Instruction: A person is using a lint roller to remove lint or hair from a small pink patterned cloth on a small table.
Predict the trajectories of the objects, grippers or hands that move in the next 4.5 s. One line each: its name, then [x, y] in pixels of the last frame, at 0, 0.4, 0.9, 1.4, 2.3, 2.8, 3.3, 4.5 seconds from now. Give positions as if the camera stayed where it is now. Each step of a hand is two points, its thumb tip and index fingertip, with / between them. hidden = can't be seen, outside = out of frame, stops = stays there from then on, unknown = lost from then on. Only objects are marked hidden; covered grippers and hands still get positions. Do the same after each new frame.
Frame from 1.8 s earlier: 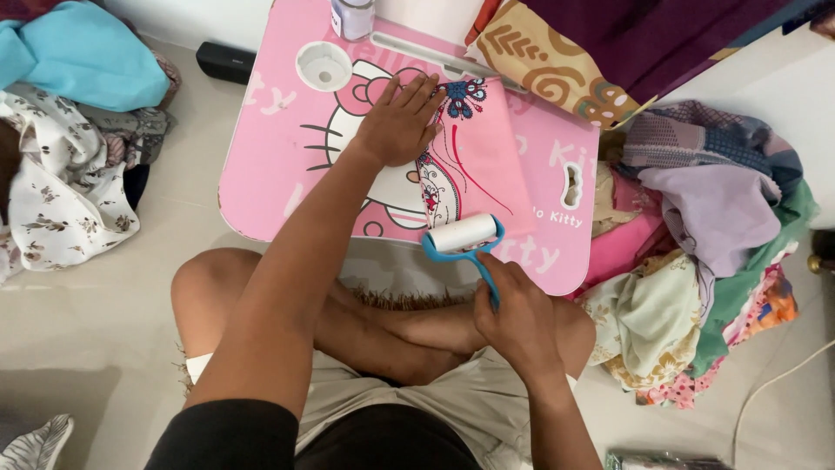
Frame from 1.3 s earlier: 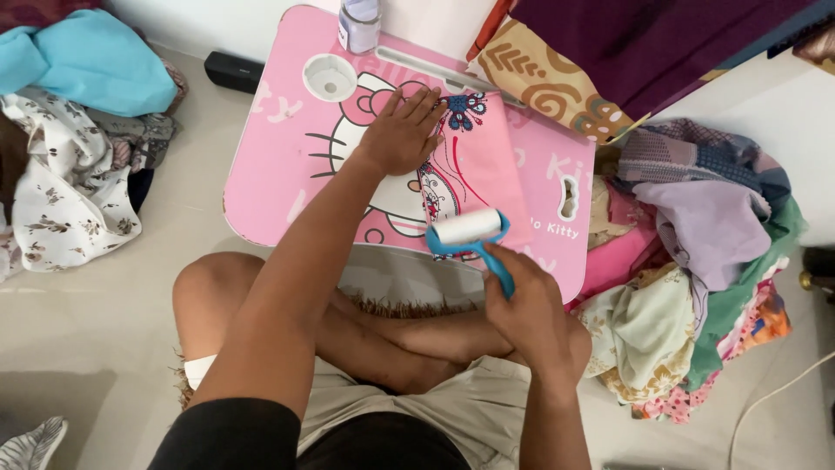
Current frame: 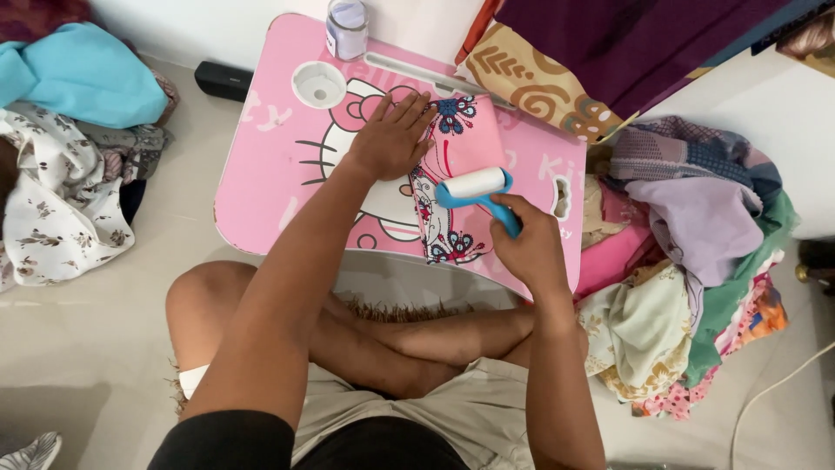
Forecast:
blue-handled lint roller: [475, 185] [500, 247] [501, 177] [529, 231] [516, 182] [544, 249] [550, 178] [448, 170]
left hand: [436, 141]/[435, 111] [432, 140]/[436, 108] [492, 147]/[499, 116] [484, 151]/[490, 122] [485, 147]/[494, 115] [490, 145]/[495, 112] [519, 280]/[523, 228] [511, 280]/[510, 234]
right hand: [496, 224]/[492, 201] [525, 292]/[519, 265] [524, 213]/[518, 190] [547, 277]/[544, 252] [536, 223]/[534, 198] [564, 299]/[562, 270] [564, 228]/[569, 200] [468, 210]/[466, 184]

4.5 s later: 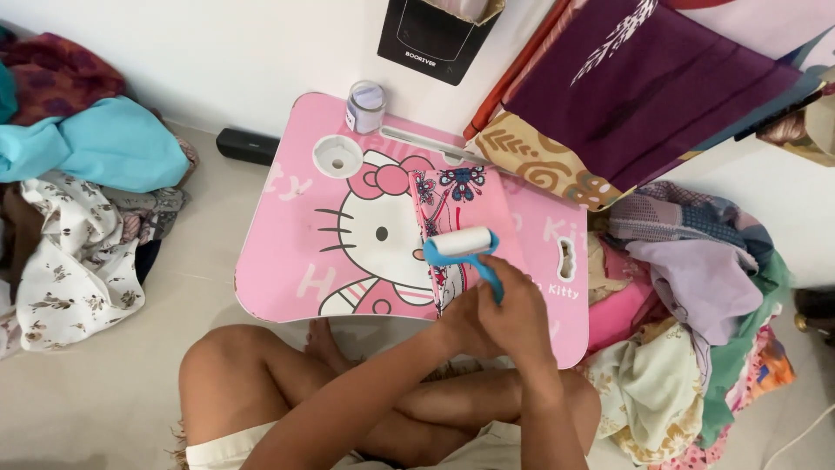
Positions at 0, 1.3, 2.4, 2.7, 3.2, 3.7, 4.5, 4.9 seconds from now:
blue-handled lint roller: [461, 244] [489, 218] [587, 222] outside outside outside stops
pink floral patterned cloth: [467, 222] [467, 222] [467, 222] [467, 222] [467, 222] [469, 249] [465, 294] [466, 287]
left hand: [524, 350]/[519, 300] [528, 352]/[519, 302] [522, 359]/[528, 294] [513, 322]/[533, 291] [479, 362]/[550, 309] [440, 328]/[462, 298] [406, 354]/[428, 337] [405, 314]/[445, 300]
right hand: [481, 283]/[478, 257] [506, 255]/[504, 231] [558, 270]/[556, 240] outside [831, 188]/outside [480, 350]/[498, 291] [487, 367]/[480, 307] [491, 345]/[474, 304]

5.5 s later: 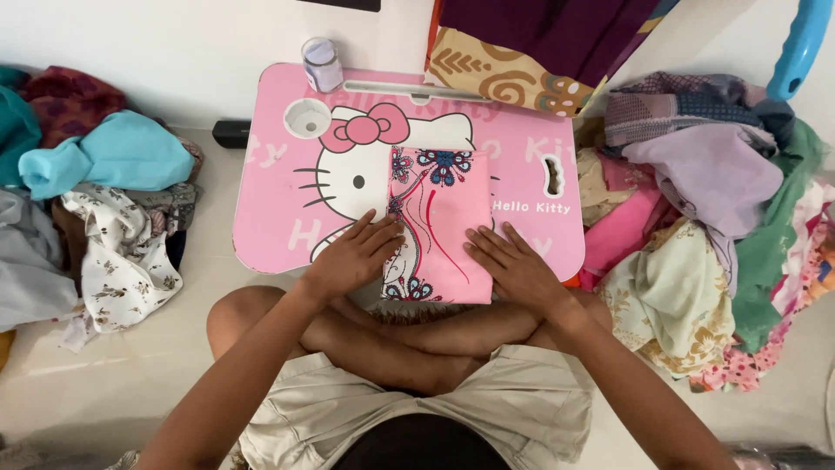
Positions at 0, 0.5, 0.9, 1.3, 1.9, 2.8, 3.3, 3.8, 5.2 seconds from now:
pink floral patterned cloth: [440, 226] [443, 239] [446, 214] [447, 214] [446, 213] [446, 210] [443, 209] [427, 208] [427, 208]
left hand: [386, 253]/[405, 239] [383, 263]/[405, 243] [401, 207]/[399, 210] [402, 216]/[397, 211] [403, 219]/[411, 200] [396, 218]/[393, 190] [392, 226]/[391, 201] [436, 207]/[422, 173] [400, 236]/[379, 211]
right hand: [490, 274]/[464, 247] [498, 281]/[476, 263] [484, 210]/[487, 229] [488, 224]/[491, 225] [493, 232]/[500, 189] [489, 226]/[491, 197] [482, 219]/[484, 199] [442, 205]/[458, 171] [482, 268]/[494, 239]

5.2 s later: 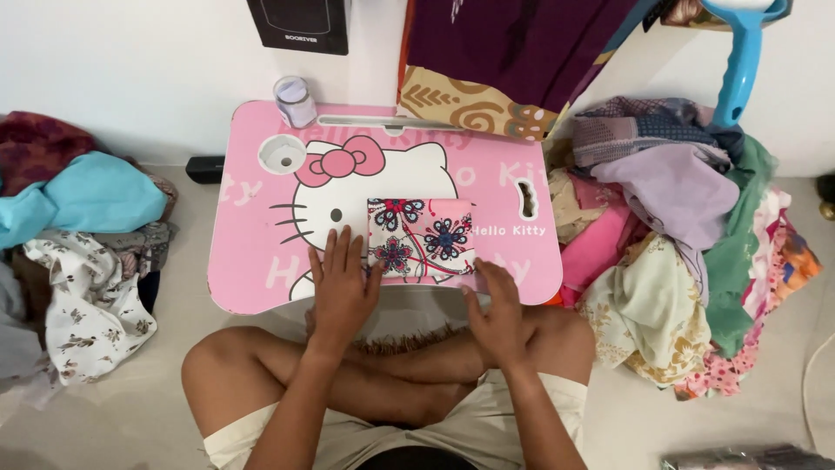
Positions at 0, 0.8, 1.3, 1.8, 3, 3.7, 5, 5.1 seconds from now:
blue-handled lint roller: [745, 13] [745, 13] outside [427, 215] [369, 257] [376, 219] [340, 250] [333, 248]
left hand: [382, 263]/[361, 239] [497, 271]/[481, 224] [500, 270]/[482, 227] [497, 281]/[476, 236] [471, 286]/[465, 264] [469, 276]/[472, 241] [479, 278]/[473, 272] [480, 276]/[473, 272]
right hand: [465, 290]/[476, 261] [722, 117]/[761, 91] [820, 35]/outside [480, 238]/[466, 216] [428, 272]/[406, 252] [442, 234]/[417, 215] [405, 261]/[382, 245] [398, 259]/[374, 242]

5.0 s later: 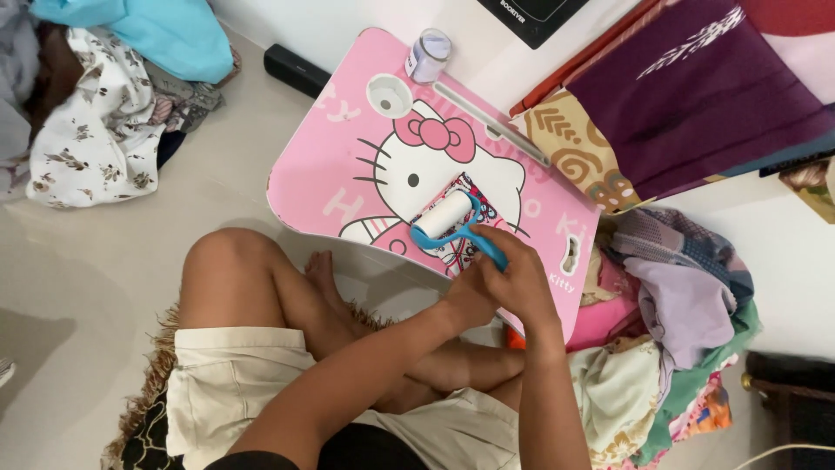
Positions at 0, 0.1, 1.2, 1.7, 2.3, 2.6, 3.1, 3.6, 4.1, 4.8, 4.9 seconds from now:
blue-handled lint roller: [445, 215] [439, 209] [518, 239] [479, 241] [504, 275] [499, 226] [526, 255] [499, 273] [500, 232] [559, 255] [628, 241]
left hand: [500, 299]/[495, 291] [500, 298]/[493, 291] [469, 214]/[476, 186] stops
right hand: [481, 254]/[470, 230] [476, 249]/[464, 223] [553, 272]/[548, 252] [518, 276]/[512, 257] [544, 307]/[537, 291] [533, 256]/[529, 239] [562, 290]/[559, 271] [538, 309]/[532, 291] [535, 265]/[530, 247] [591, 299]/[592, 281] [648, 294]/[664, 277]

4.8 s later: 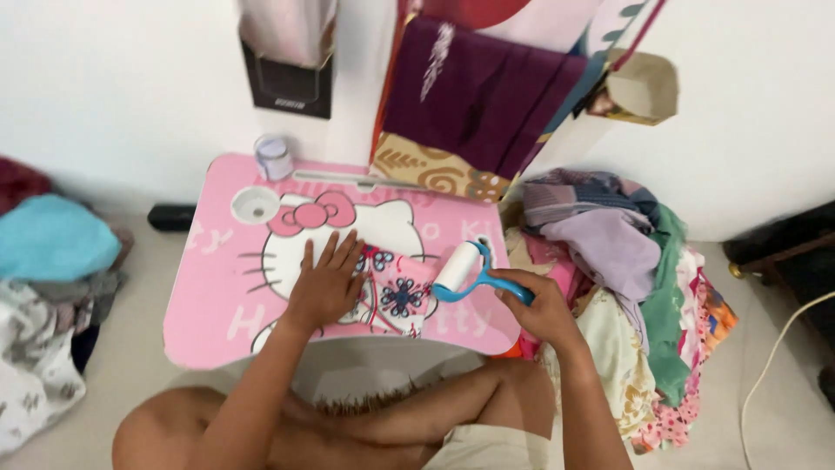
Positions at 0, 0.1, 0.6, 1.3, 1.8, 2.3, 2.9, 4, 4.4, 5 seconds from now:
blue-handled lint roller: [459, 268] [505, 227] [684, 77] [648, 160] stops
pink floral patterned cloth: [385, 290] [385, 290] [385, 290] [385, 290] [382, 305] [386, 311] [392, 280] stops
left hand: [366, 274]/[362, 244] [365, 276]/[363, 245] [365, 271]/[362, 238] [368, 294]/[360, 261] [337, 346]/[350, 305] [351, 311]/[347, 301] [363, 254]/[347, 227] [385, 303]/[367, 267] [438, 311]/[412, 262] [436, 304]/[434, 274]
right hand: [500, 294]/[491, 277] [539, 265]/[540, 245] [672, 126]/[688, 108] [419, 366]/[431, 285] [424, 348]/[411, 317] [441, 308]/[434, 304] [432, 273]/[449, 248] [406, 298]/[418, 265] [468, 292]/[462, 270] [647, 185]/[681, 165]

